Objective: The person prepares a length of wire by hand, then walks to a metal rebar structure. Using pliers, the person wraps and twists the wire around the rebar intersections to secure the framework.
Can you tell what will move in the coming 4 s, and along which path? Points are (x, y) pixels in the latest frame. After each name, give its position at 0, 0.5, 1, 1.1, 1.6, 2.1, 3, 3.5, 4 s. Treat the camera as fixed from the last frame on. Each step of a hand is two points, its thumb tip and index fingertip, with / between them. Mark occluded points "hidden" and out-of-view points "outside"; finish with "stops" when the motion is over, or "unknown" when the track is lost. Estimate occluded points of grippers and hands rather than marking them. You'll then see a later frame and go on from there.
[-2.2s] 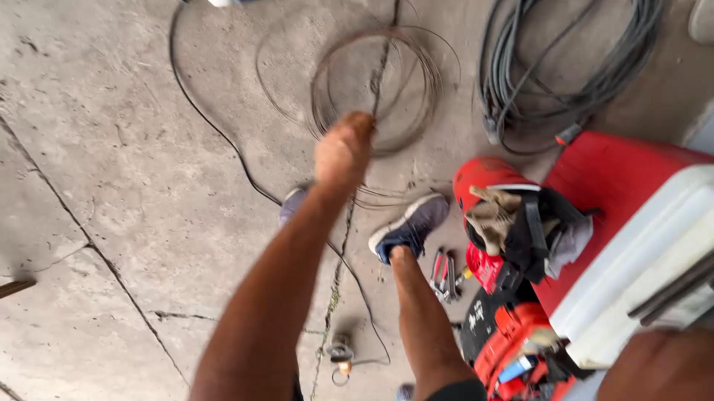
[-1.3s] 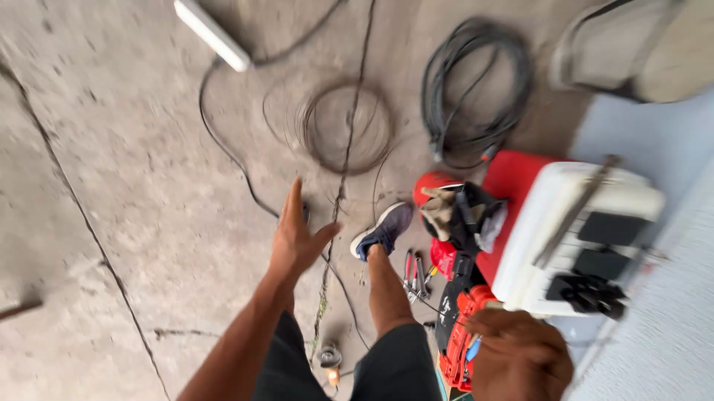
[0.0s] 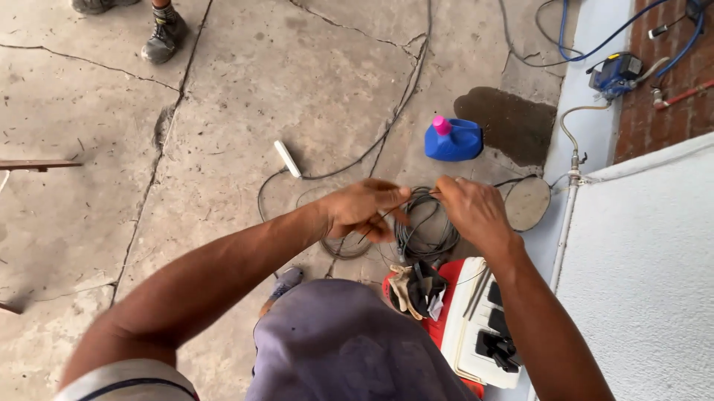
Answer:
length of thin tie wire: (390, 212) (417, 216) (391, 162) (378, 162) (345, 155) (370, 197) (380, 163) (363, 176) (360, 135)
left hand: (411, 187)/(411, 202) (421, 210)/(416, 239) (365, 112)/(390, 127) (346, 101)/(372, 115) (354, 128)/(357, 110) (377, 198)/(357, 228) (395, 157)/(387, 135) (367, 177)/(358, 198) (333, 91)/(360, 105)
right hand: (435, 193)/(444, 193) (452, 203)/(449, 207) (403, 201)/(388, 201) (397, 199)/(383, 201) (411, 176)/(405, 178) (412, 181)/(407, 182) (391, 194)/(381, 196) (401, 176)/(390, 181) (385, 192)/(374, 199)

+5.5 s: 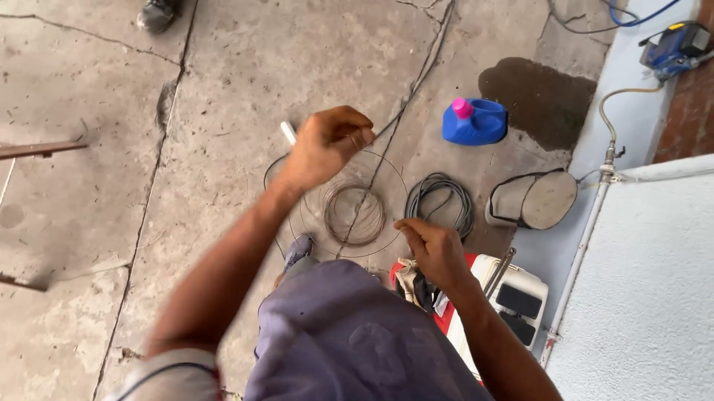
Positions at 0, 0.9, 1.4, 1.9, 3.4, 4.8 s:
length of thin tie wire: (363, 145) (376, 175) (371, 208) (365, 211) (367, 221) (344, 228)
left hand: (373, 135)/(373, 128) (365, 143)/(384, 160) (373, 134)/(372, 112) (379, 208)/(369, 227) (371, 221)/(369, 243) (363, 217)/(371, 238)
right hand: (400, 228)/(393, 224) (391, 230)/(379, 231) (398, 230)/(393, 229) (438, 208)/(428, 207) (430, 203)/(426, 203) (416, 199)/(411, 203)

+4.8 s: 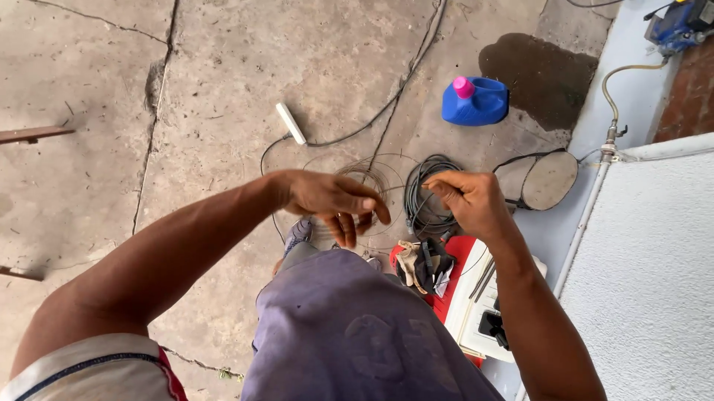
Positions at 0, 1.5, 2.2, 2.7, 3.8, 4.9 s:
length of thin tie wire: (357, 212) (357, 200) (375, 187) (381, 164) (375, 126) (291, 210)
left hand: (377, 201)/(385, 222) (381, 217)/(383, 221) (387, 177)/(383, 209) (360, 123)/(395, 137) (356, 82)/(387, 103) (351, 221)/(334, 236)
right hand: (431, 182)/(426, 186) (408, 186)/(406, 195) (440, 168)/(435, 174) (395, 203)/(384, 215) (384, 170)/(374, 165) (356, 228)/(359, 213)

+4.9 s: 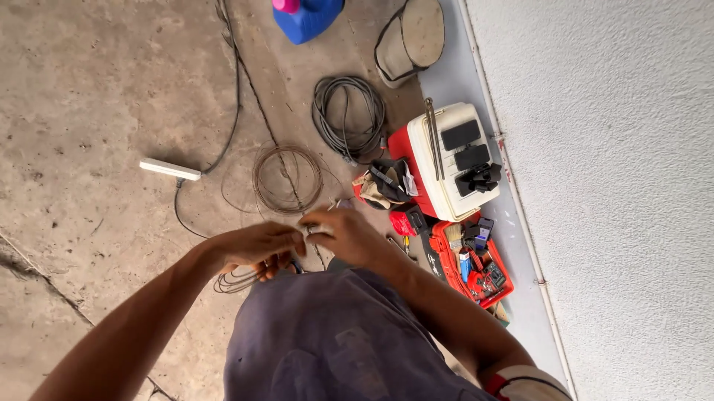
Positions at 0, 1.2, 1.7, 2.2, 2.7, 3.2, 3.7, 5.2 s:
length of thin tie wire: (243, 276) (322, 205) (318, 195) (211, 247) (193, 263) (191, 263) (203, 270) (236, 266)
long steel pliers: (434, 139) (430, 132) (435, 146) (374, 218) (364, 241) (361, 229) (360, 252) (342, 260)
left hand: (300, 237)/(298, 257) (330, 206)/(319, 215) (327, 193)/(320, 203) (303, 228)/(295, 229) (295, 249)/(276, 257) (295, 250)/(274, 254) (289, 265)/(273, 269) (275, 275)/(283, 278)
right hand: (309, 236)/(299, 223) (431, 170)/(438, 154) (425, 175)/(422, 184) (396, 251)/(400, 260) (390, 268)/(387, 260) (395, 245)/(386, 231) (392, 278)/(395, 259) (365, 267)/(390, 256)

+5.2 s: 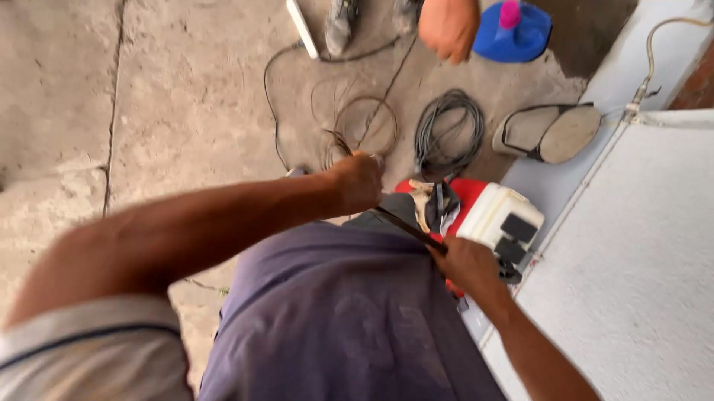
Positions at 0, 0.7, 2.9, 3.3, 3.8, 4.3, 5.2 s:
length of thin tie wire: (338, 148) (306, 155) (64, 340) outside outside outside outside
long steel pliers: (407, 227) (402, 224) (216, 156) (106, 176) (162, 189) outside outside
left hand: (358, 185)/(357, 194) (338, 189)/(340, 199) (82, 331)/(67, 324) outside outside outside outside
right hand: (424, 249)/(445, 261) (429, 244)/(453, 247) (223, 168)/(243, 153) (131, 188)/(148, 181) (185, 210)/(193, 209) (22, 247)/(47, 233) outside

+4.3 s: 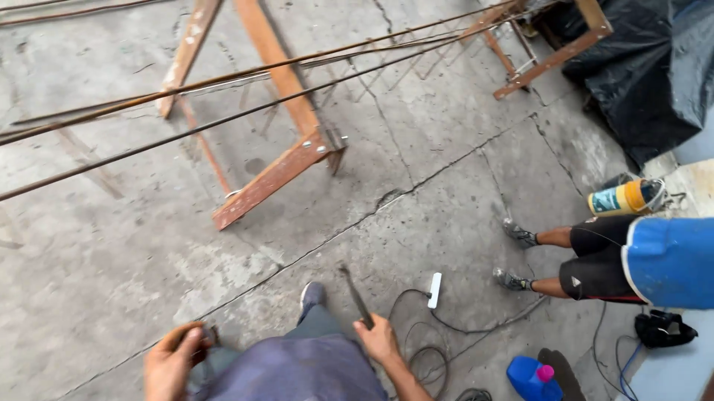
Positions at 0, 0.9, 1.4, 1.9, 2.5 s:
length of thin tie wire: (201, 343) (388, 235) (463, 145) (468, 100) (469, 103)
long steel pliers: (357, 297) (458, 230) (494, 137) (472, 127) (467, 111)
left hand: (199, 333)/(203, 325) (399, 236)/(395, 233) (479, 141)/(475, 149) (493, 112)/(479, 100) (473, 95)/(478, 105)
right hand: (356, 325)/(359, 325) (447, 232)/(436, 230) (481, 136)/(480, 146) (463, 118)/(466, 122) (456, 104)/(457, 108)

